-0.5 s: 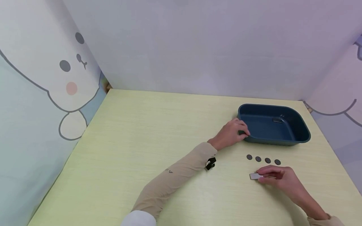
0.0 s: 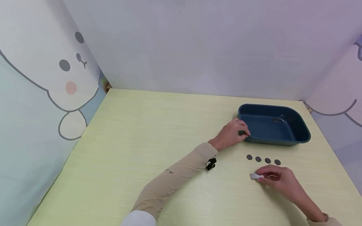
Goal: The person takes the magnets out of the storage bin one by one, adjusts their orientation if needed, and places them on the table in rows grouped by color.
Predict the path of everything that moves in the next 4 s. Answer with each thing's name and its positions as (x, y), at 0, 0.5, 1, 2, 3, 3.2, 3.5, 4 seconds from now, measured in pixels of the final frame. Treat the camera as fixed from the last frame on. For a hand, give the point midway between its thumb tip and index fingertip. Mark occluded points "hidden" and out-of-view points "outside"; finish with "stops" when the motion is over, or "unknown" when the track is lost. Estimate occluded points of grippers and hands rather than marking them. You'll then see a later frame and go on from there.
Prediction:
right hand: (260, 179) (258, 181) (258, 181) (270, 170) (285, 144) (286, 140) (287, 134) (287, 128)

